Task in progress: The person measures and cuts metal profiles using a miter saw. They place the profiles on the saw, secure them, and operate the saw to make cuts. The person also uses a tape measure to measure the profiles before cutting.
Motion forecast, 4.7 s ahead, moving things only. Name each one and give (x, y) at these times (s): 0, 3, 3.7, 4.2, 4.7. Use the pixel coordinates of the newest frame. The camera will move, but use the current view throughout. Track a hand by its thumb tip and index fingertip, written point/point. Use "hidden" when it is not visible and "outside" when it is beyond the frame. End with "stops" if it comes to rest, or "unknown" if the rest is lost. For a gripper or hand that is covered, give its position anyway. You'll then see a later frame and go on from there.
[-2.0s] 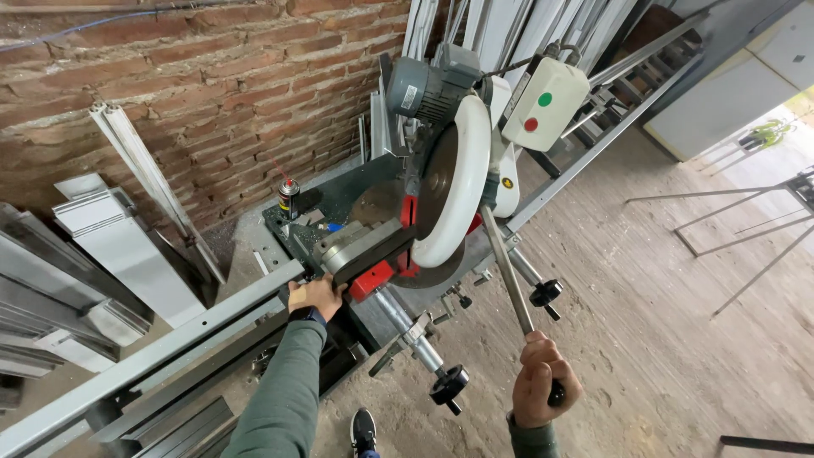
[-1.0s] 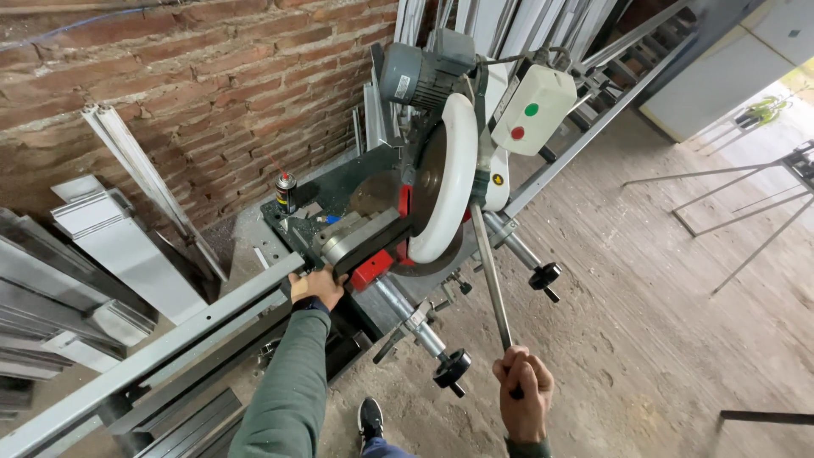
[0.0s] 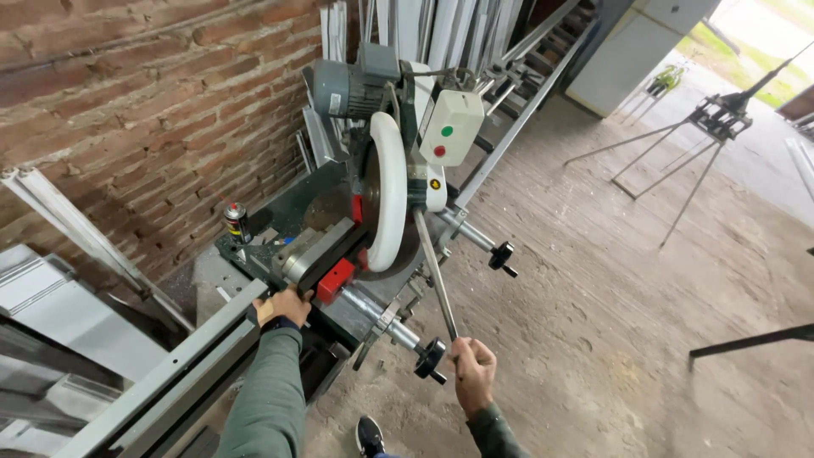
dark metal profile: (252, 349) hidden outside stops
yellow tape measure: hidden (445, 115) (400, 235) (335, 405) outside
miter saw head with white guard and lever: (389, 191) (356, 139) stops
right hand: (466, 344)/(469, 365) (465, 135)/(471, 126) (432, 152)/(432, 144) (343, 412)/(319, 396) outside

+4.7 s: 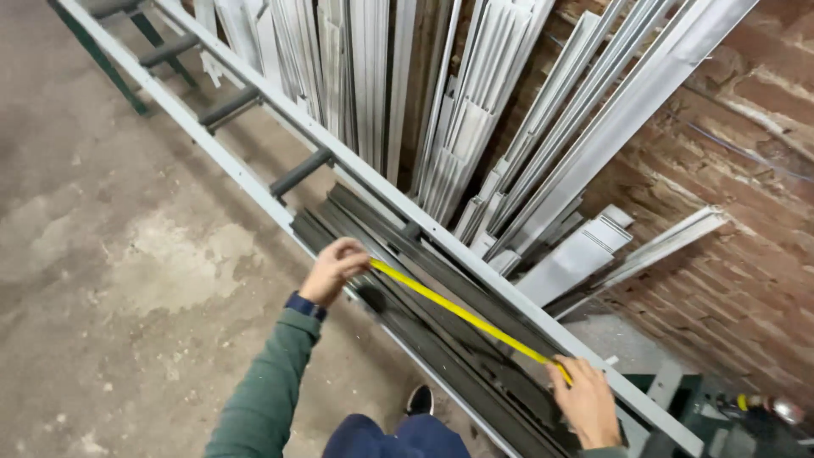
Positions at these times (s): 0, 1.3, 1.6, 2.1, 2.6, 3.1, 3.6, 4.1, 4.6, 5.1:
yellow tape measure: (566, 375) (504, 275) (493, 266) (545, 315) (620, 390) (611, 396) (609, 390) stops
left hand: (364, 255)/(364, 249) (332, 176)/(330, 181) (341, 172)/(339, 164) (427, 256)/(433, 244) (421, 263)/(426, 250) (408, 265)/(412, 255) (415, 264)/(419, 255) stops
right hand: (552, 368)/(557, 358) (508, 295)/(509, 292) (498, 288)/(500, 286) (533, 308)/(537, 307) (612, 376)/(614, 376) (608, 377)/(612, 381) stops

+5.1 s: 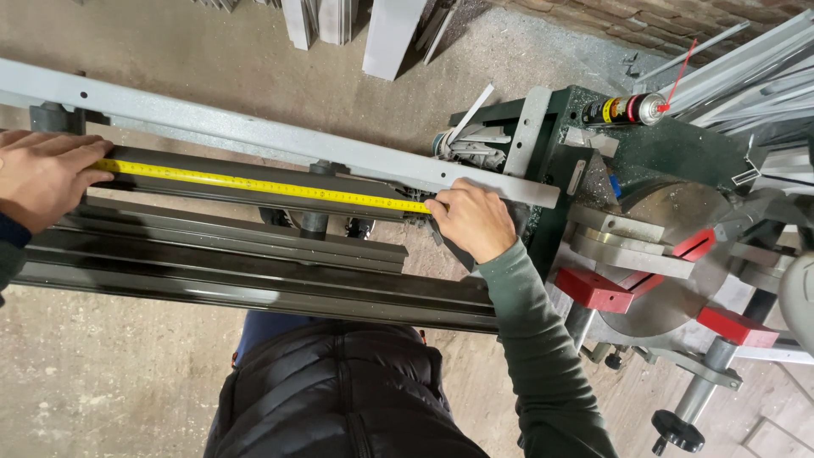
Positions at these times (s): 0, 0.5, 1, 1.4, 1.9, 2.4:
dark metal profile: (117, 179) (117, 179) (117, 179) (209, 158) (214, 155) (156, 209)
yellow tape measure: (440, 210) (381, 266) (530, 365) (559, 332) (557, 321) (538, 325)
left hand: (108, 172)/(98, 148) (222, 258)/(255, 236) (207, 208)/(209, 162) (203, 181)/(222, 132) (204, 186)/(222, 131) (197, 233)/(244, 208)
right hand: (429, 204)/(437, 204) (342, 275)/(373, 246) (537, 359)/(544, 344) (547, 336)/(568, 324) (542, 335)/(561, 318) (543, 333)/(548, 308)

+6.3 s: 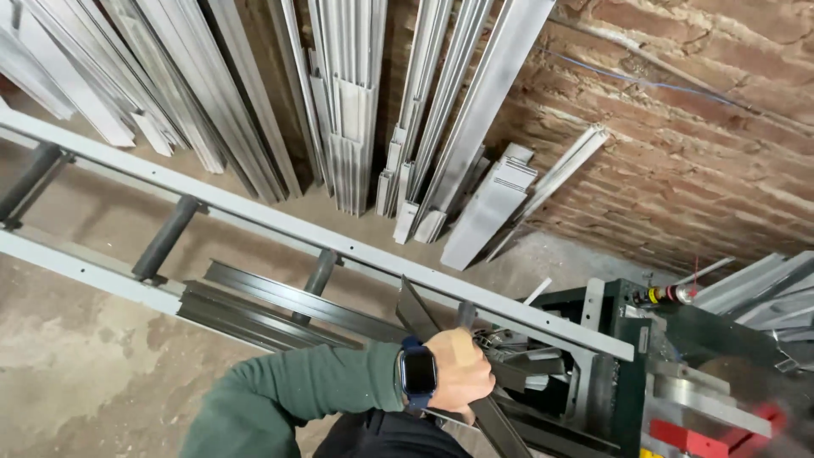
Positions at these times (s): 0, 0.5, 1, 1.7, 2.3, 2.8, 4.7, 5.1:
dark metal profile: (473, 388) (471, 390) (493, 377) (616, 357) (608, 389) (620, 400) (608, 394) (602, 390)
left hand: (464, 424)/(462, 379) (459, 422)/(456, 386) (477, 369)/(500, 332) (583, 356)/(629, 330) (617, 401)/(654, 388) (646, 424)/(669, 392) (667, 424)/(658, 403) (663, 423)/(656, 403)

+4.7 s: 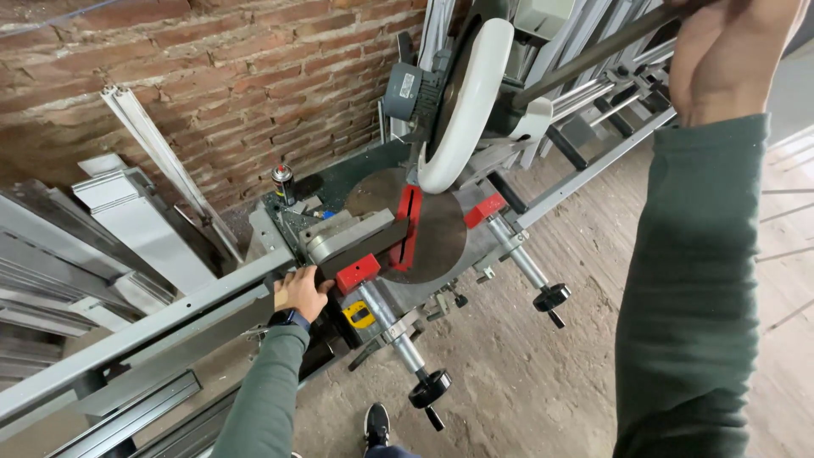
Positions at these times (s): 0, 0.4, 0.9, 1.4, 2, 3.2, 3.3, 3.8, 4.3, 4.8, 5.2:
dark metal profile: (270, 309) (264, 310) (257, 312) stops
miter saw head with white guard and lever: hidden (471, 112) (462, 163) (454, 172) (460, 157) (458, 175) (457, 175) (456, 177) (463, 170) (459, 174) (455, 173)

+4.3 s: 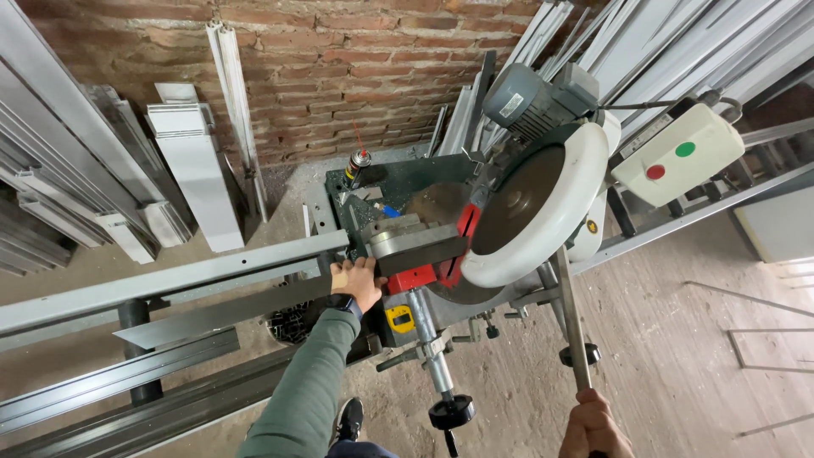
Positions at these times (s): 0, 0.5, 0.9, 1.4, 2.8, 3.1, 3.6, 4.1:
miter saw head with white guard and lever: (547, 209) (542, 211) (541, 210) (550, 204) (537, 209) (535, 211) (526, 214) (522, 218)
right hand: (583, 408)/(585, 438) (560, 412)/(565, 443) (558, 414)/(563, 444) (590, 412)/(591, 429) (542, 414)/(549, 442) (529, 413)/(534, 440) (506, 420)/(516, 445) (486, 420)/(494, 444)

